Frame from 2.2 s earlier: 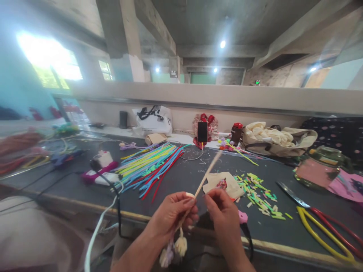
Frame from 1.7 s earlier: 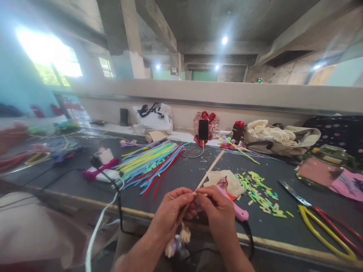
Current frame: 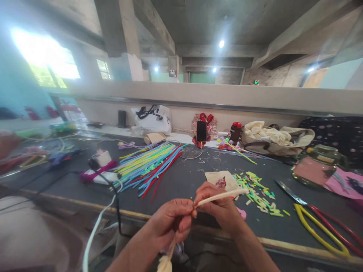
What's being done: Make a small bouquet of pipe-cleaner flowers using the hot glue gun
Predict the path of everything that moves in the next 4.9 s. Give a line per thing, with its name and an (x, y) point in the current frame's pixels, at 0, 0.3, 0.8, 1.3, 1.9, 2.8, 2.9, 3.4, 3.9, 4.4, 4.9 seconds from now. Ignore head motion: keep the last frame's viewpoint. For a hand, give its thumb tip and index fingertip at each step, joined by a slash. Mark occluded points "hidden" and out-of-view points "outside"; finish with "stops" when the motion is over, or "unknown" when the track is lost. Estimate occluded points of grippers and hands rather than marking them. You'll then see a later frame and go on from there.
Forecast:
pipe-cleaner flower sprig with cream stem: (191, 210) (190, 196) (194, 200) (191, 195) (192, 199) (203, 225) (206, 235) (208, 194) (183, 200) (190, 200) (193, 196)
left hand: (194, 209)/(195, 216) (194, 196)/(195, 201) (196, 199)/(197, 208) (196, 196)/(195, 200) (193, 196)/(194, 204) (198, 229)/(202, 240) (201, 236)/(202, 248) (189, 254)/outside (186, 196)/(192, 201) (193, 192)/(197, 199) (196, 186)/(200, 195)
right hand: (198, 204)/(195, 209) (198, 195)/(197, 194) (199, 197)/(199, 197) (201, 189)/(198, 195) (196, 200)/(196, 203) (206, 227)/(203, 226) (207, 235)/(205, 238) (216, 197)/(213, 201) unknown

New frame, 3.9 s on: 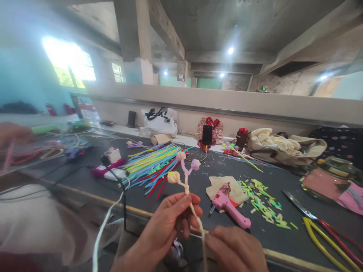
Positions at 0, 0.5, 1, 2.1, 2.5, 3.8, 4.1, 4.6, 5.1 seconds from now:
pipe-cleaner flower sprig with cream stem: (189, 201) (195, 202) (198, 198) (195, 193) (193, 200) (214, 200) (205, 202) (200, 201) (201, 197)
left hand: (192, 197)/(198, 203) (199, 194)/(202, 202) (202, 189)/(205, 198) (199, 182)/(199, 196) (198, 190)/(195, 203) (201, 222)/(204, 232) (204, 192)/(205, 199) (202, 186)/(202, 190) (203, 184)/(203, 189)

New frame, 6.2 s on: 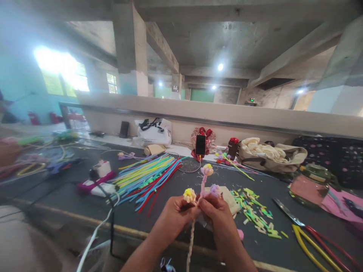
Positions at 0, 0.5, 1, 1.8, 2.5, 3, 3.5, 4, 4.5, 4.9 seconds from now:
pipe-cleaner flower sprig with cream stem: (194, 215) (193, 215) (193, 215) (193, 219) (199, 211) (199, 212) (194, 209) (195, 201) (198, 197) (194, 195)
left hand: (205, 213)/(198, 218) (196, 211)/(194, 205) (196, 204)/(194, 209) (199, 211)/(196, 211) (202, 225)/(207, 240) (203, 233)/(204, 256) (196, 193)/(197, 198) (196, 183)/(196, 187) stops
right hand: (200, 201)/(197, 201) (195, 200)/(194, 204) (194, 203)/(195, 208) (197, 198)/(196, 198) (203, 184)/(204, 189) (202, 183)/(202, 187) (208, 187)/(202, 188) (201, 216)/(194, 223) (200, 223)/(200, 232) (197, 222)/(195, 233)

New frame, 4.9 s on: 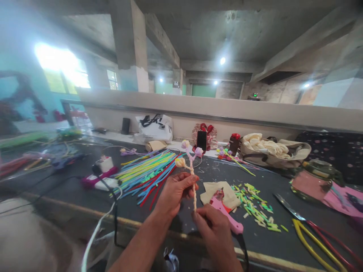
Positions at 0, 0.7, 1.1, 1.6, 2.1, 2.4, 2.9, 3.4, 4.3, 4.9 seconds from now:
pipe-cleaner flower sprig with cream stem: (194, 189) (195, 192) (191, 225) (190, 227) (187, 229) (190, 228) (187, 224) (189, 230) (182, 231) (193, 211)
left hand: (197, 176)/(196, 182) (195, 173)/(195, 180) (189, 237)/(189, 260) (192, 251)/(193, 256) (191, 244)/(192, 254) (192, 240)/(190, 247) (193, 242)/(192, 259) (192, 236)/(188, 254) (187, 233)/(186, 242) (201, 233)/(196, 247)
right hand: (197, 215)/(195, 226) (196, 207)/(196, 215) (192, 239)/(193, 254) unknown

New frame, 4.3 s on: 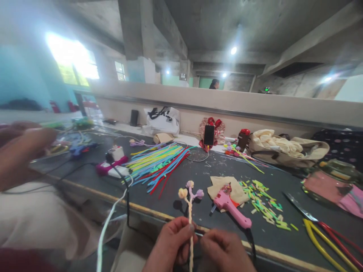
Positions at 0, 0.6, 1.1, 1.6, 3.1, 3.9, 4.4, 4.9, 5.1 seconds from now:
pipe-cleaner flower sprig with cream stem: (191, 221) (202, 203) (203, 194) (205, 194) (199, 193) (199, 193) (196, 188) (203, 189) (203, 191)
left hand: (195, 223)/(194, 230) (210, 224)/(204, 236) (208, 224)/(204, 236) (197, 194)/(197, 189) (201, 190)/(202, 196) (201, 179)/(199, 185) (197, 167)/(195, 173) (204, 173)/(201, 180) (205, 174)/(201, 182)
right hand: (202, 234)/(201, 245) (202, 192)/(205, 200) (202, 183)/(205, 191) (206, 196)/(206, 201) (202, 215)/(206, 226) (203, 216)/(206, 233) (212, 216)/(208, 219) (200, 185)/(200, 198) (202, 190)/(201, 205)

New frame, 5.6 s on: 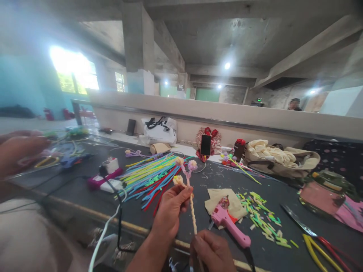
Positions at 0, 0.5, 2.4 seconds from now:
pipe-cleaner flower sprig with cream stem: (192, 204) (184, 205) (189, 221)
left hand: (193, 188)/(190, 194) (185, 189)/(183, 196) (194, 223)/(194, 221)
right hand: (195, 235)/(194, 260) (218, 240)/(214, 232) (190, 213)/(188, 210)

